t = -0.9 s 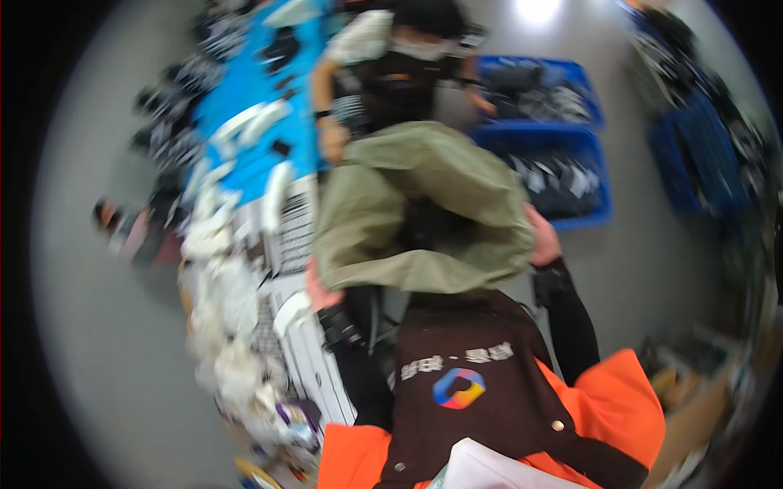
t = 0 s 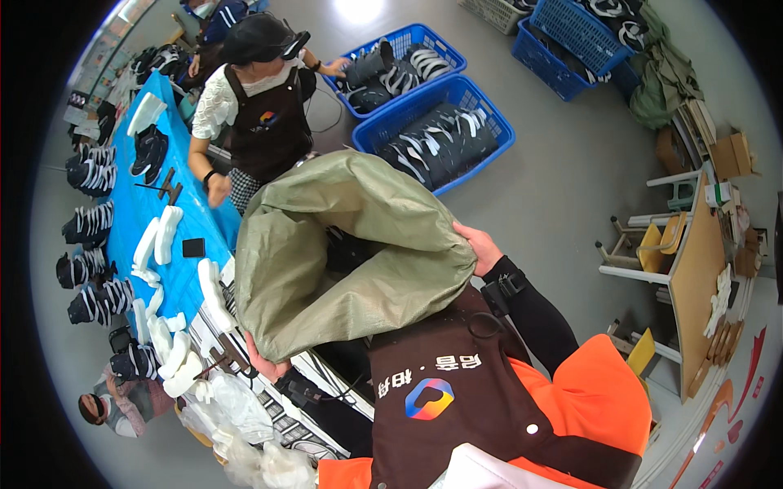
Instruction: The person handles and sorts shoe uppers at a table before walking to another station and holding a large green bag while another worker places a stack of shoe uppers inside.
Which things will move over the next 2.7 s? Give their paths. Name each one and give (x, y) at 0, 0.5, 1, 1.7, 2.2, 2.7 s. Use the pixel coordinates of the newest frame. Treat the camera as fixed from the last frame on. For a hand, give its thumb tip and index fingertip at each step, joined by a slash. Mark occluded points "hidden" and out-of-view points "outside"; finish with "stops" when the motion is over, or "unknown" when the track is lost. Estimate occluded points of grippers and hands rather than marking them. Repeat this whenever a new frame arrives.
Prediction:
left hand: (246, 334)/(255, 317) (253, 329)/(258, 312) (259, 333)/(265, 315) (269, 321)/(276, 304) (340, 288)/(345, 283) (346, 290)/(350, 284)
right hand: (455, 224)/(437, 226) (450, 208)/(433, 211) (445, 211)/(429, 215) (423, 194)/(411, 180) (358, 178)/(348, 185) (392, 267)/(390, 263)

